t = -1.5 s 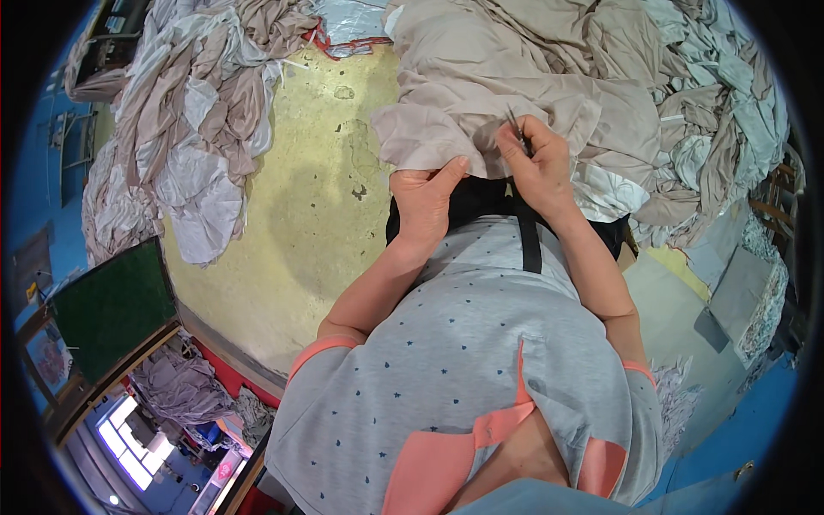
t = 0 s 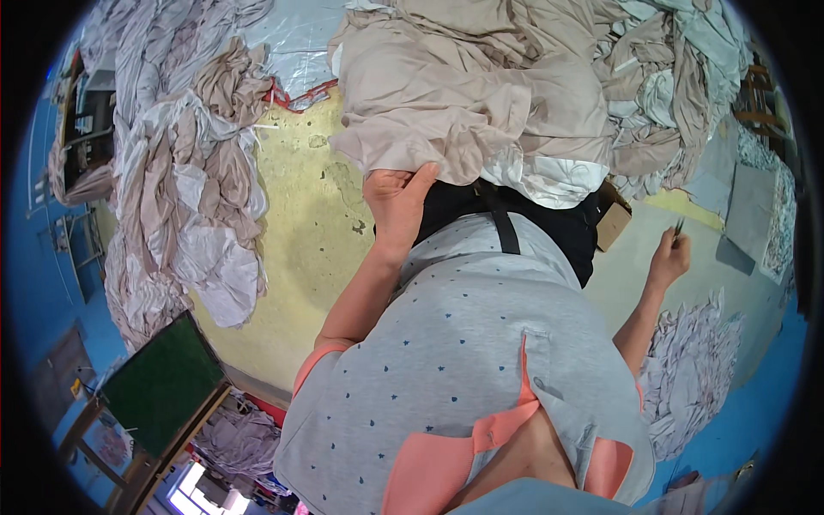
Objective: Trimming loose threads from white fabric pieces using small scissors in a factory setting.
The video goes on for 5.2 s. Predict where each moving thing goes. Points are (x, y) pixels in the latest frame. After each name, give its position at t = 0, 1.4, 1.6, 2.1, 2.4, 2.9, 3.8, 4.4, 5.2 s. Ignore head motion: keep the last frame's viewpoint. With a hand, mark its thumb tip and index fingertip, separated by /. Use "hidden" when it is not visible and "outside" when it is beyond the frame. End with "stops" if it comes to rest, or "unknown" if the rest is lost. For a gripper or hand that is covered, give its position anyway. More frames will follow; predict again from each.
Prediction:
small black thread snips: (677, 233) (520, 153) (499, 150) (482, 173) (480, 173) (483, 173) (680, 210) (485, 160) (501, 153)
left hand: (433, 165)/(430, 161) (466, 176)/(461, 161) (462, 174)/(457, 159) (461, 171)/(455, 157) (461, 173)/(456, 156) (463, 175)/(457, 157) (462, 195)/(464, 179) (318, 194)/(296, 171) (320, 178)/(321, 172)
right hand: (673, 229)/(672, 236) (506, 153)/(511, 152) (504, 162)/(504, 140) (493, 186)/(485, 163) (493, 185)/(485, 164) (496, 182)/(487, 163) (672, 206)/(673, 204) (483, 166)/(471, 135) (509, 155)/(493, 138)

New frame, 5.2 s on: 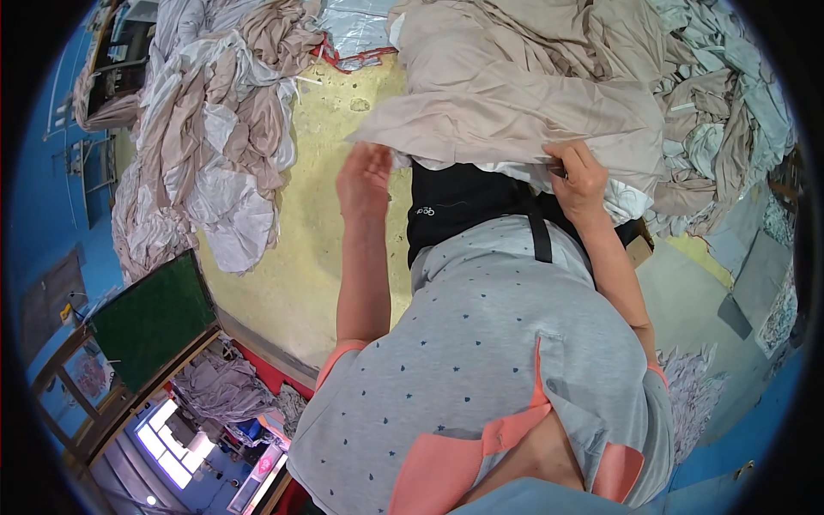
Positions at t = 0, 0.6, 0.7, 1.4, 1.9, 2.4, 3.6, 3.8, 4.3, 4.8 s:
small black thread snips: (555, 165) (550, 176) (548, 175) (506, 158) (521, 156) (506, 169) (501, 171) (507, 165) (493, 167) (547, 153)
left hand: (364, 146)/(365, 139) (458, 150)/(455, 154) (464, 150)/(461, 152) (474, 160)/(478, 155) (477, 160)/(481, 158) (477, 162)/(483, 165) (481, 164)/(489, 169) (483, 166)/(489, 166) (486, 172)/(492, 170) (484, 174)/(491, 175)
right hand: (561, 168)/(551, 148) (550, 172)/(545, 157) (538, 172)/(536, 155) (498, 153)/(502, 150) (516, 168)/(519, 149) (510, 178)/(507, 155) (512, 175)/(506, 158) (512, 172)/(507, 152) (489, 173)/(484, 154) (525, 143)/(530, 146)

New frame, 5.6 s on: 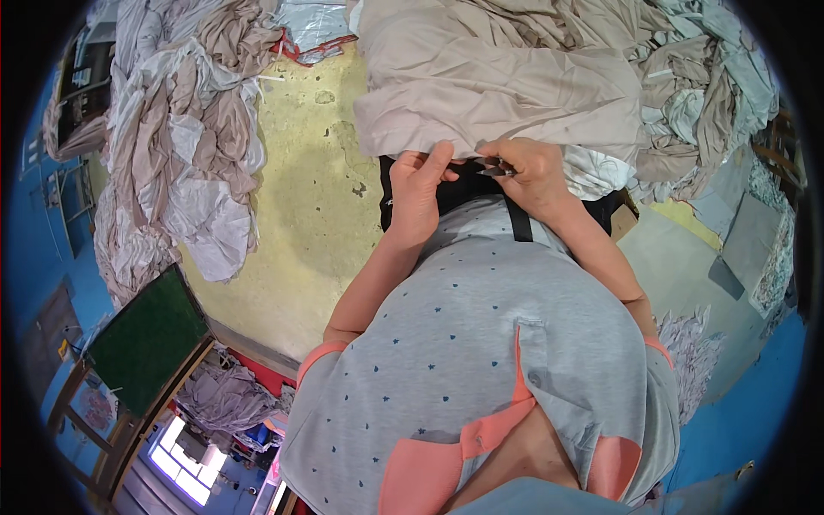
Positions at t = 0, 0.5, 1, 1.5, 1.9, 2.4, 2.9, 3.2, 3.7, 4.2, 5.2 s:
small black thread snips: (497, 167) (512, 122) (507, 97) (696, 182) (587, 163) (552, 144) (532, 193) (518, 186) (524, 179) (566, 188) (624, 173)
beige and white fabric piece: (496, 90) (506, 84) (508, 83) (509, 89) (506, 91) (509, 93) (509, 104) (509, 104) (509, 104) (509, 104) (519, 100)
left hand: (435, 141)/(444, 143) (445, 141)/(446, 118) (438, 146)/(437, 122) (435, 146)/(436, 125) (489, 132)/(488, 126) (491, 143)/(496, 143) (490, 165)/(495, 172) (493, 176)/(494, 185) (500, 184)/(499, 194) (528, 189)/(531, 199) (500, 153)/(506, 162)
right hand: (493, 169)/(485, 152) (491, 123)/(491, 121) (491, 112)/(495, 108) (672, 175)/(668, 175) (576, 170)/(589, 141) (536, 147)/(542, 144) (522, 196)/(525, 189) (530, 182)/(517, 204) (520, 180)/(510, 197) (536, 198)/(535, 189) (620, 180)/(630, 157)

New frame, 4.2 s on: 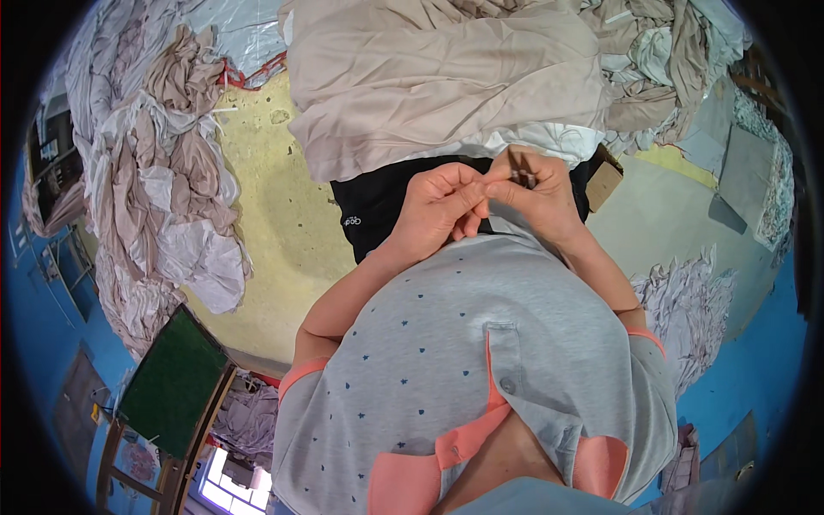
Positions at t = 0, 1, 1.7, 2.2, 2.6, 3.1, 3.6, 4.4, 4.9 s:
small black thread snips: (521, 173) (589, 138) (557, 184) (498, 166) stops
left hand: (478, 183)/(485, 193) (445, 148)/(454, 155) (466, 167)/(470, 166) (471, 173)/(476, 167) stops
right hand: (489, 191)/(486, 181) (587, 146)/(593, 119) (548, 182)/(549, 169) (488, 170)/(484, 157) (493, 174)/(496, 162) (503, 175)/(499, 149) stops

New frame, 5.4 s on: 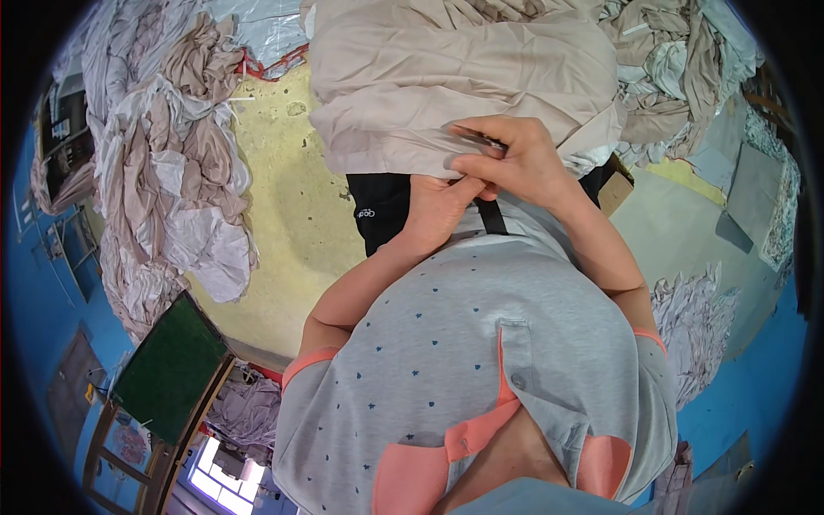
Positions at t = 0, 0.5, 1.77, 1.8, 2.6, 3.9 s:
small black thread snips: (484, 143) (531, 107) (652, 227) (653, 221) (449, 141) (636, 215)
beige and white fabric piece: (463, 93) (460, 96) (455, 96) (454, 95) (443, 90) (463, 94)
left hand: (486, 170)/(491, 165) (480, 179)/(484, 178) (458, 173)/(461, 177) (454, 170)/(459, 176) (423, 159)/(431, 155) (415, 160)/(420, 157)
right hand: (468, 159)/(464, 129) (500, 119)/(505, 124) (645, 215)/(648, 212) (641, 209)/(645, 203) (434, 149)/(426, 138) (626, 217)/(624, 200)

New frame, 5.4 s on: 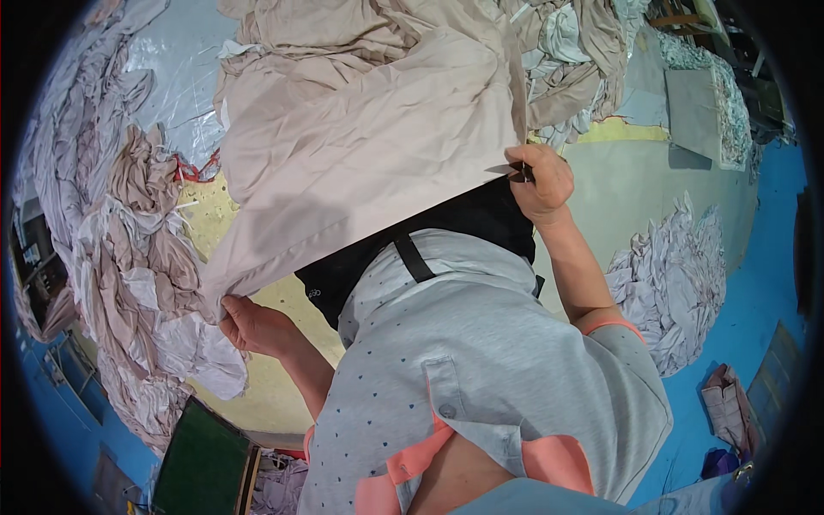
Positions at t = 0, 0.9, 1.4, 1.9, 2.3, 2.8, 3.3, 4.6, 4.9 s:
small black thread snips: (512, 171) (432, 189) (452, 165) (505, 145) (509, 113) (530, 67) (542, 50) (532, 38) (528, 37)
beige and white fabric piece: (380, 148) (325, 142) (320, 144) (336, 145) (344, 148) (337, 147) (324, 144) stops
left hand: (225, 299)/(227, 296) (236, 227)/(225, 214) (236, 220)/(237, 212) (200, 234)/(202, 231) (219, 210)/(222, 212) (220, 210)/(222, 212) (211, 217)/(214, 219) (213, 225)/(214, 225) (213, 226)/(214, 225)
right hand: (523, 161)/(514, 152) (435, 190)/(414, 161) (459, 159)/(441, 150) (486, 158)/(481, 138) (492, 123)/(486, 107) (514, 80)/(509, 75) (526, 60)/(521, 56) (509, 47)/(508, 41) (503, 47)/(503, 43)

